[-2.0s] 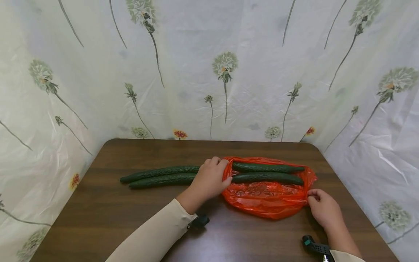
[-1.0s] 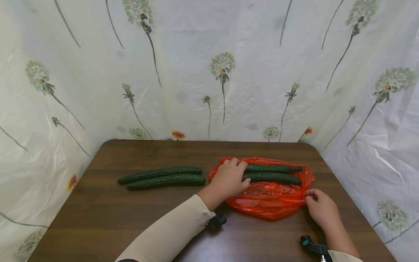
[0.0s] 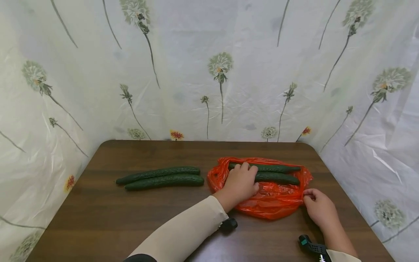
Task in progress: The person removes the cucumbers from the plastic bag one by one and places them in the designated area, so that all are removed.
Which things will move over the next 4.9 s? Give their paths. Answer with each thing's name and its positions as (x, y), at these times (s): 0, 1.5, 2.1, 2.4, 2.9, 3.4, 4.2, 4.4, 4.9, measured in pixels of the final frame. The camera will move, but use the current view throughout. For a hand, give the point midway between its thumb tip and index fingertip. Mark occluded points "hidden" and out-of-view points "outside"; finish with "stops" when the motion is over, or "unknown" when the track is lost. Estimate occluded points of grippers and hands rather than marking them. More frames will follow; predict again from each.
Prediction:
curved green cucumber: (264, 177) (263, 176) (262, 178) (262, 178) (262, 178) (262, 178) (269, 174) (271, 175) (272, 173)
left hand: (264, 176) (269, 179) (268, 179) (268, 179) (268, 179) (268, 179) (275, 177) stops

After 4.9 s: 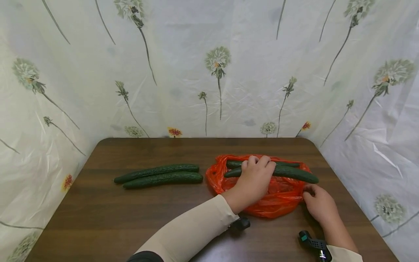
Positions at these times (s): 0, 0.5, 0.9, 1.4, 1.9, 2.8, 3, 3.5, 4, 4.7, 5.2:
curved green cucumber: (271, 170) (264, 171) (254, 169) (237, 167) (223, 168) (198, 172) (192, 172) (175, 174) (170, 177) (169, 185) (166, 187)
left hand: (277, 172) (269, 173) (260, 171) (244, 168) (232, 169) (209, 171) (203, 172) (188, 174) (184, 176) (182, 182) (181, 184)

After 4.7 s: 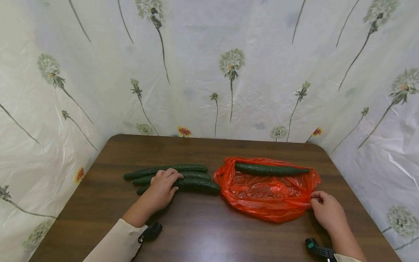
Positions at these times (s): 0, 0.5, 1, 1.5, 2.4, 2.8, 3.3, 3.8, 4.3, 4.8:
left hand: (191, 181) (189, 183) (186, 184) (186, 184) (201, 178) (213, 176) (227, 171) (240, 169) (253, 168) (265, 171)

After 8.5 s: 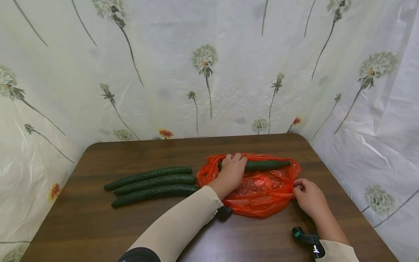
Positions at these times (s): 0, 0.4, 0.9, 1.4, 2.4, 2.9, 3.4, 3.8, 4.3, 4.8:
straight tapered green cucumber: (254, 166) (257, 168) (260, 169) (255, 168) (238, 172) (222, 173) (209, 178) (197, 181) (186, 187) (179, 192)
red plastic bag: (251, 185) (252, 183) (253, 178) stops
left hand: (252, 166) (256, 170) (260, 171) (253, 170) (232, 172) (216, 173) (203, 178) (194, 182) (183, 188) (176, 193)

